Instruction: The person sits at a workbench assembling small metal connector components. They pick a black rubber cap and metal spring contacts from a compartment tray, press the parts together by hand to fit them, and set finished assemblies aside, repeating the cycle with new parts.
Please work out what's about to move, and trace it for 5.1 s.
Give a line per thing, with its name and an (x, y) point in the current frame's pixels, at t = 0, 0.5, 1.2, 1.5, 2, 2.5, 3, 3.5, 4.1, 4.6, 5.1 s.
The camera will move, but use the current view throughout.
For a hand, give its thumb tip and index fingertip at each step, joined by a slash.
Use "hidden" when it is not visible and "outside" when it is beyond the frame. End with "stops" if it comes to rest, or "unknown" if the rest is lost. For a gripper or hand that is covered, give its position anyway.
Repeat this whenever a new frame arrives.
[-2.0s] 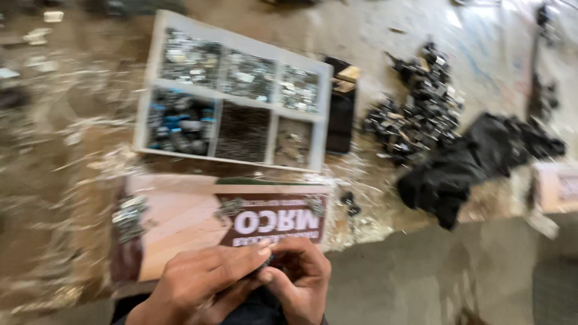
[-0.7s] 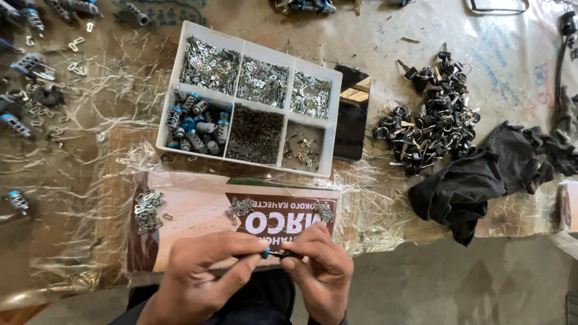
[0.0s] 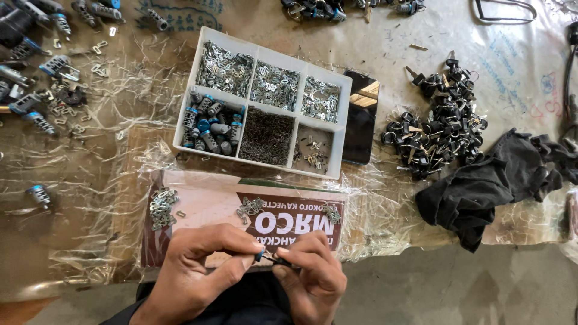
gray lock cylinder with blue cap: (254, 255) (240, 245) (250, 252) (247, 256) (256, 263) (252, 255) (331, 120) hidden hidden hidden hidden
black-headed keys on a ring: (281, 261) (307, 268) (287, 260) (284, 264) (291, 265) (275, 255) (337, 129) hidden hidden hidden hidden
black-headed keys on a ring: hidden hidden hidden hidden hidden hidden hidden hidden (428, 180) (374, 207) (376, 201)
left hand: (243, 259)/(252, 252) (227, 253)/(239, 246) (242, 256)/(257, 244) (242, 259)/(254, 248) (251, 266)/(256, 250) (247, 271)/(244, 243) (206, 229)/(204, 219) (224, 205)/(228, 192) (220, 175)/(224, 157) (211, 119)/(214, 104) (256, 166)/(264, 133)
right hand: (271, 268)/(283, 253) (303, 272)/(315, 257) (280, 263)/(290, 249) (276, 268)/(287, 252) (285, 272)/(293, 255) (266, 260)/(273, 241) (349, 132)/(351, 120) (425, 99)/(449, 81) (425, 179)/(423, 169) (369, 197)/(373, 187) (328, 220)/(340, 199)

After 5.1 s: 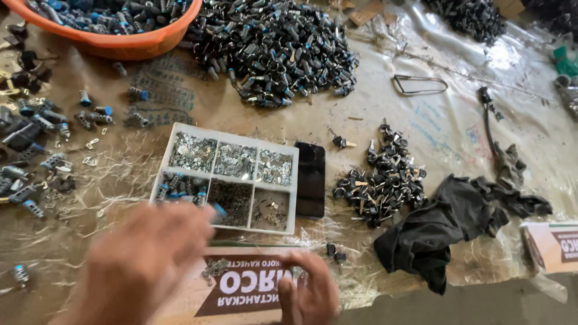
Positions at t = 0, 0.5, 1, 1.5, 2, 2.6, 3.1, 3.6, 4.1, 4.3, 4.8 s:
gray lock cylinder with blue cap: (213, 212) (242, 243) (236, 224) (221, 199) (220, 200) (222, 203) (223, 206) (222, 206) (216, 200) (215, 200) (219, 204)
left hand: (210, 232)/(213, 205) (235, 273)/(241, 236) (233, 238)/(229, 197) (218, 213)/(215, 183) (221, 214)/(213, 186) (220, 219)/(216, 189) (219, 218)/(220, 192) (221, 220)/(219, 191) (218, 213)/(210, 186) (217, 213)/(210, 186) (218, 218)/(213, 191)
right hand: (286, 276)/(296, 255) (257, 249)/(249, 226) (246, 223)/(240, 207) (231, 196)/(232, 190) (236, 200)/(236, 193) (234, 206)/(232, 201) (237, 211)/(236, 206) (239, 205)/(242, 211) (234, 201)/(238, 194) (240, 195)/(241, 187) (233, 209)/(233, 204)

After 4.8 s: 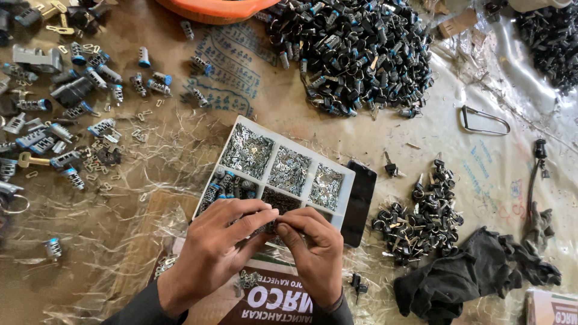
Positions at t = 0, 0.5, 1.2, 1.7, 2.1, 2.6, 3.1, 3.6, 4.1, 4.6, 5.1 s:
right hand: (280, 227)/(280, 221) (282, 224)/(283, 223) (278, 215)/(283, 209) (280, 226)/(281, 224) (282, 220)/(287, 210) (281, 226)/(282, 231) (284, 215)/(291, 207) (279, 225)/(279, 222) (283, 220)/(290, 218) (282, 219)/(285, 217) (278, 226)/(281, 223)

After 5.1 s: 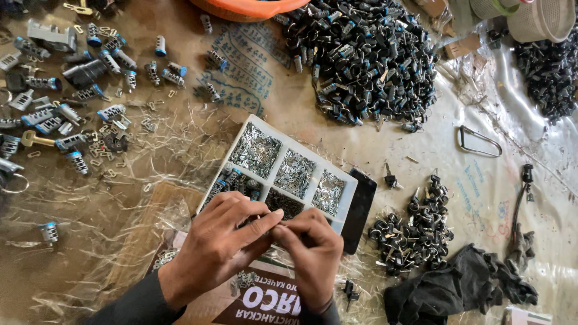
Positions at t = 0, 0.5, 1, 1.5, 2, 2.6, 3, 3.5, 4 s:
gray lock cylinder with blue cap: (273, 228) (272, 222) (270, 224) (266, 249) (244, 280) outside outside outside outside
left hand: (270, 239)/(278, 210) (269, 235)/(272, 204) (267, 235)/(272, 209) (263, 262)/(265, 229) (240, 310)/(249, 255) outside outside outside outside
right hand: (280, 227)/(282, 225) (275, 214)/(278, 207) (278, 233)/(280, 225) (283, 260)/(289, 245) (273, 322)/(287, 317) outside/(304, 304) outside outside outside

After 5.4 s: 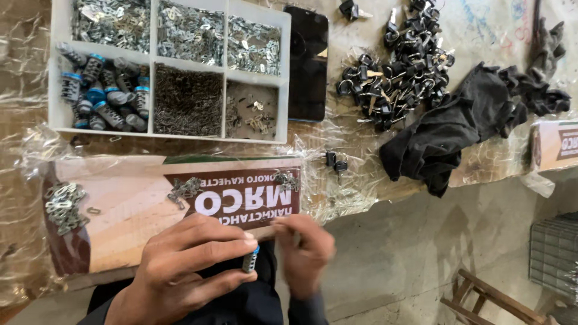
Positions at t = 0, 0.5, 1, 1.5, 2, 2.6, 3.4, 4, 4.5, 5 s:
gray lock cylinder with blue cap: (250, 259) (245, 264) (244, 264) (184, 252) (184, 249) (198, 249) (201, 255) (195, 263) (144, 262) (196, 261)
left hand: (246, 277)/(248, 243) (240, 283)/(241, 245) (236, 283)/(242, 246) (188, 270)/(169, 237) (186, 267)/(173, 231) (200, 269)/(188, 231) (202, 272)/(191, 240) (192, 283)/(186, 248) (154, 277)/(131, 241) (196, 278)/(188, 244)
right hand: (277, 226)/(284, 220) (257, 256)/(269, 254) (254, 258)/(260, 257) (206, 234)/(211, 205) (221, 260)/(220, 252) (237, 255)/(245, 252) (222, 258)/(229, 252) (221, 260)/(220, 236) (192, 268)/(185, 256) (219, 268)/(227, 268)

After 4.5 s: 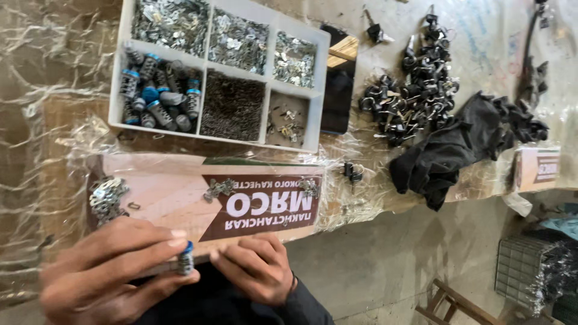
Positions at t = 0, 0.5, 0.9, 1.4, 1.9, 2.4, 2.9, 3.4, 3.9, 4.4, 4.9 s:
gray lock cylinder with blue cap: (185, 259) (234, 260) (237, 256) (239, 259) (258, 263) (254, 263) (260, 258) (254, 256) (261, 258) (252, 261) (257, 259)
left hand: (192, 274)/(176, 238) (231, 277)/(230, 243) (232, 270)/(232, 239) (241, 277)/(239, 240) (257, 278)/(260, 246) (250, 282)/(251, 245) (253, 271)/(259, 241) (254, 273)/(252, 235) (258, 276)/(257, 241) (254, 277)/(246, 242) (256, 279)/(252, 242)
right hand: (215, 267)/(211, 254) (248, 268)/(260, 269) (246, 257)/(266, 255) (278, 248)/(295, 239) (282, 261)/(284, 255) (259, 262)/(271, 263) (273, 260)/(271, 242) (256, 244)/(305, 203) (275, 256)/(283, 247) (266, 265)/(267, 261) (271, 258)/(272, 235)

